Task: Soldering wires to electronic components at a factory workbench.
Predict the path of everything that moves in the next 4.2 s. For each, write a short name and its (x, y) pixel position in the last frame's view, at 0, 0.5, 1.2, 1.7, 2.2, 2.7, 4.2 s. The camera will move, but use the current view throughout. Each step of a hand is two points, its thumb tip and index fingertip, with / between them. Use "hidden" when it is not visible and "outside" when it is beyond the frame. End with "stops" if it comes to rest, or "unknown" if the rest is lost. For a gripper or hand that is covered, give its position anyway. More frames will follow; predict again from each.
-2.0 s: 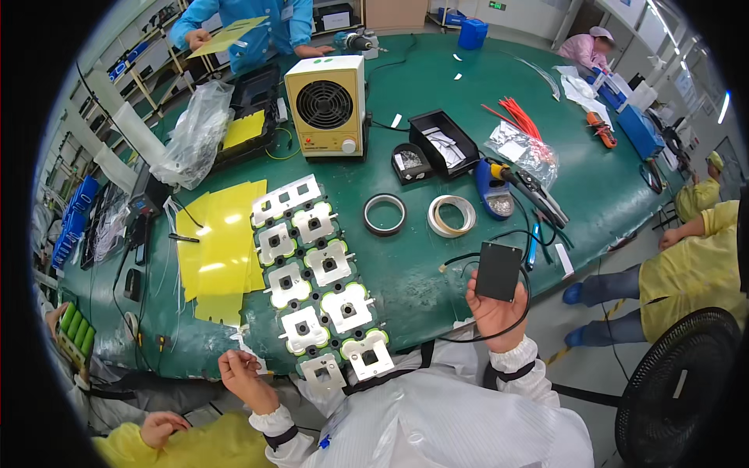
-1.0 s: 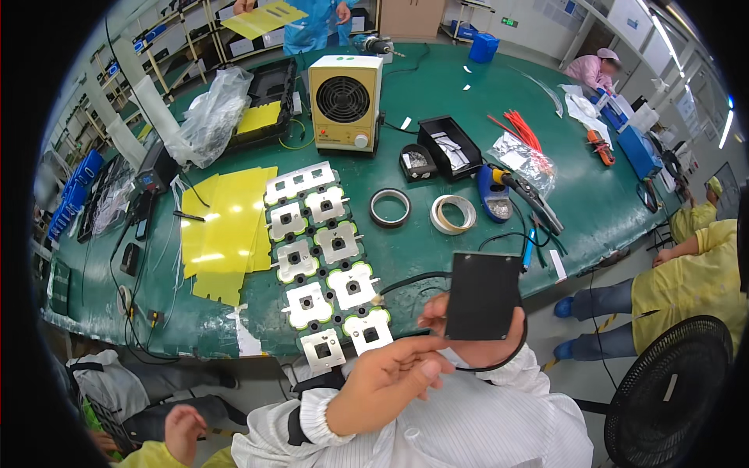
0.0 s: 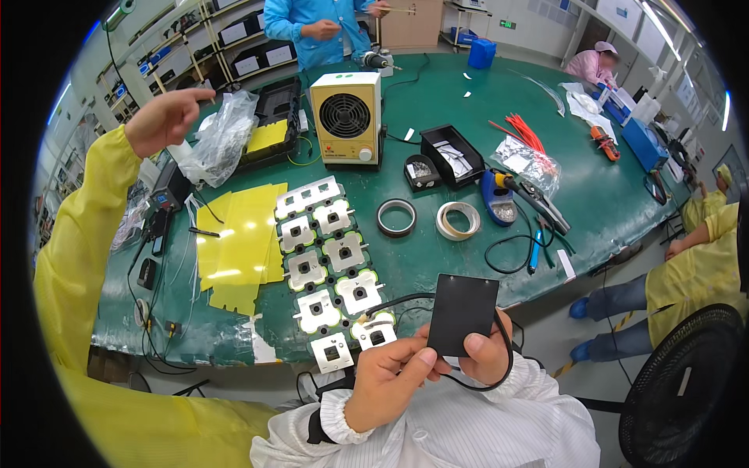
black circuit board with cables: (462, 316) (458, 308) (460, 311) (456, 315) (445, 307) (439, 295) (453, 386)
left hand: (427, 354)/(441, 355) (408, 344)/(438, 354) (432, 354)/(435, 353) (422, 356)/(434, 355) (419, 345)/(431, 346) (433, 343)/(439, 326) (455, 394)/(460, 366)
right hand: (474, 333)/(437, 321) (470, 324)/(433, 317) (467, 334)/(431, 316) (467, 334)/(426, 326) (463, 307)/(417, 321) (457, 288)/(415, 309) (463, 378)/(477, 371)

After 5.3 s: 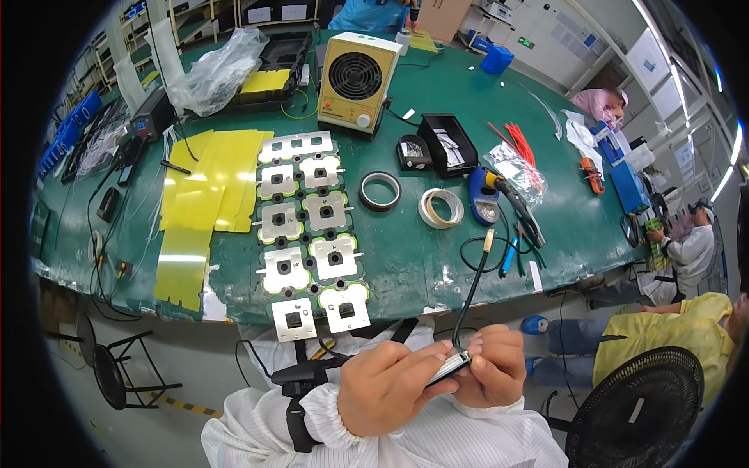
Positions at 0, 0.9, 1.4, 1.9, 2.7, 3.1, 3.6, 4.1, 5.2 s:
black circuit board with cables: (448, 369) (446, 374) (445, 373) (440, 372) (411, 374) (409, 372) (408, 365) (414, 351) (401, 343)
left hand: (448, 378)/(441, 351) (432, 373)/(434, 357) (427, 373)/(434, 360) (432, 374)/(433, 355) (425, 362)/(426, 338) (428, 361)/(415, 322) (429, 366)/(415, 330) (426, 359)/(419, 334) (406, 356)/(399, 346)
right hand: (440, 359)/(467, 359) (447, 366)/(468, 372) (448, 361)/(464, 367) (440, 361)/(460, 362) (444, 355)/(443, 341) (440, 353)/(439, 341) (435, 354)/(442, 347) (437, 347)/(451, 335) (422, 337)/(434, 331)

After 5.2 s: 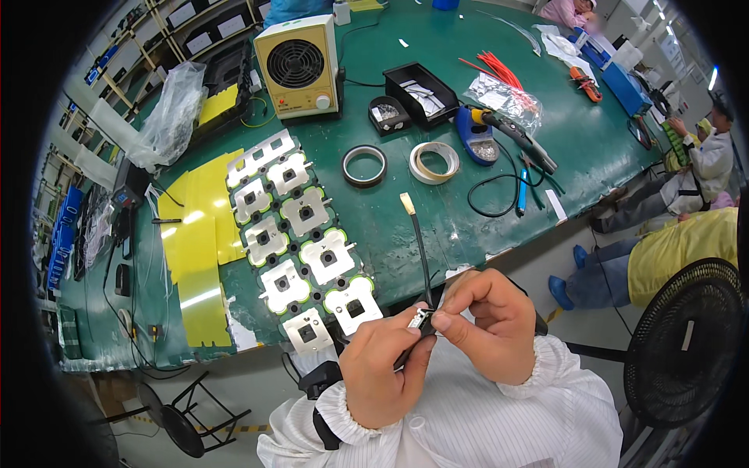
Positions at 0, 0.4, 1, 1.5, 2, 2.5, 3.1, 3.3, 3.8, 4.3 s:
black circuit board with cables: (417, 331) (419, 332) (424, 352) (421, 398) (431, 400) (434, 400) stops
left hand: (429, 339)/(415, 335) (429, 339)/(413, 329) (434, 352)/(420, 344) (442, 378)/(431, 362) (453, 383)/(444, 368) (456, 388)/(453, 368) (463, 392)/(452, 369) (462, 393)/(451, 370) (460, 392)/(458, 370) (461, 389)/(455, 364)
right hand: (437, 321)/(449, 310) (435, 320)/(448, 315) (448, 335)/(443, 316) (458, 371)/(452, 363) (469, 372)/(466, 367) stops

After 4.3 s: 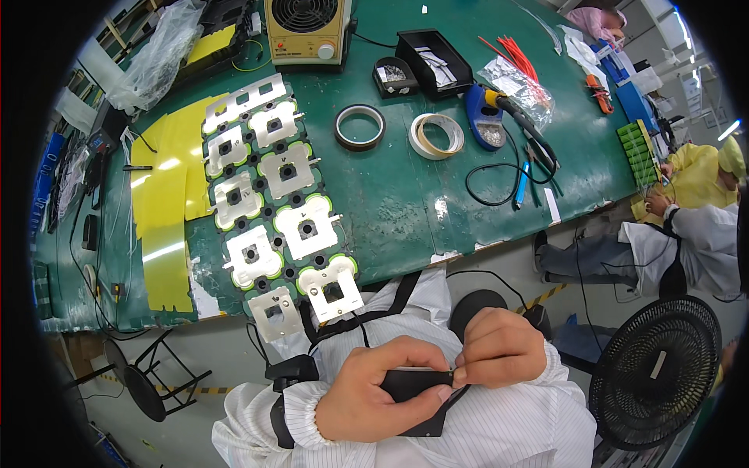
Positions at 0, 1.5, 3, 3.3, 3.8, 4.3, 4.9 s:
black circuit board with cables: (418, 400) (414, 382) (411, 382) (410, 382) (413, 384) (410, 386) (400, 387)
left hand: (443, 394)/(439, 367) (422, 369)/(410, 364) (414, 375)/(411, 365) (413, 374)/(414, 362) (416, 375)/(418, 365) (413, 375)/(415, 366) (413, 375)/(404, 362)
right hand: (450, 372)/(455, 370) (449, 365)/(433, 354) (445, 363)/(439, 357) (446, 362)/(441, 359) (449, 360)/(442, 358) (445, 360)/(440, 357) (437, 369)/(433, 353)

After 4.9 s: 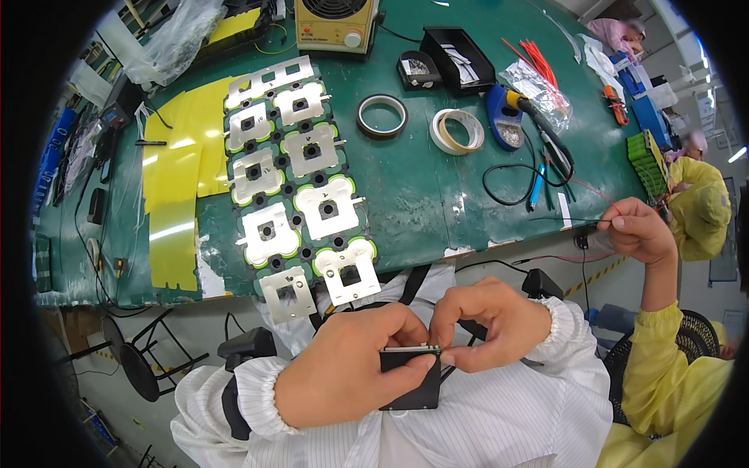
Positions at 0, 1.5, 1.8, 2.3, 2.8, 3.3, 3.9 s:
black circuit board with cables: (411, 378) (510, 283) (543, 300) (69, 370) (146, 222) (155, 219) (157, 219)
left hand: (425, 366)/(416, 352) (373, 414)/(360, 356) (432, 428)/(443, 346) (106, 350)/(125, 337) (147, 219)/(156, 229) (161, 219)/(142, 230) (169, 234)/(139, 238)
right hand: (449, 361)/(446, 345) (528, 301)/(508, 281) (610, 252)/(596, 253) (370, 401)/(309, 357) (366, 343)/(352, 331) (430, 263)/(422, 261) (449, 258)/(453, 241)

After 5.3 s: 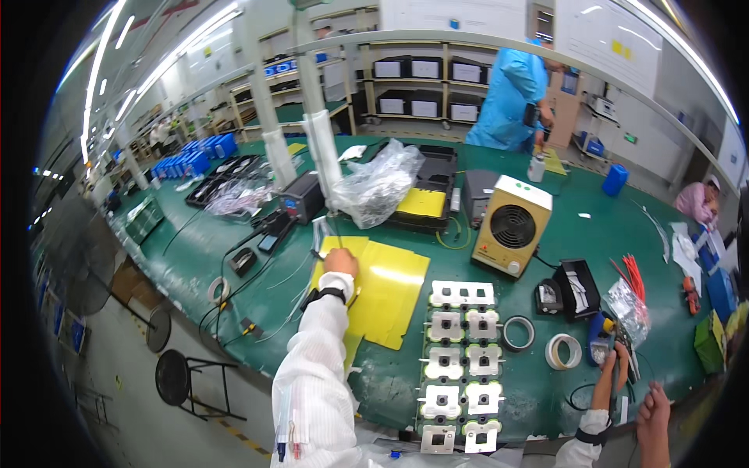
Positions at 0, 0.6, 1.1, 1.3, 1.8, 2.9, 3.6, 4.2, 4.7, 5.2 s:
soldering iron: (620, 345) (583, 376) (580, 408) (573, 414) (575, 423) (612, 359) (589, 376) (603, 377) (611, 379) (617, 373)
solder wire with black sleeve: (338, 238) (354, 293) (457, 353) (435, 353) (384, 366) (427, 378) (474, 391) (507, 368) (499, 358) (502, 359)
thin black wire: hidden hidden hidden hidden hidden hidden (602, 379) (577, 385) (578, 390) (572, 402)
left hand: (355, 257)/(348, 258) (378, 320)/(379, 321) (504, 437)/(521, 432) (510, 449)/(524, 443) outside (464, 452)/(466, 448) (515, 460)/(519, 455) (555, 415)/(557, 413) stops
right hand: (614, 353)/(617, 344) (559, 382)/(564, 371) (522, 439)/(540, 425) (529, 442)/(541, 437) (544, 447)/(552, 442) (597, 378)/(597, 369) (563, 385)/(571, 382) (565, 388)/(577, 381) (575, 392)/(588, 381) (582, 390)/(599, 379)

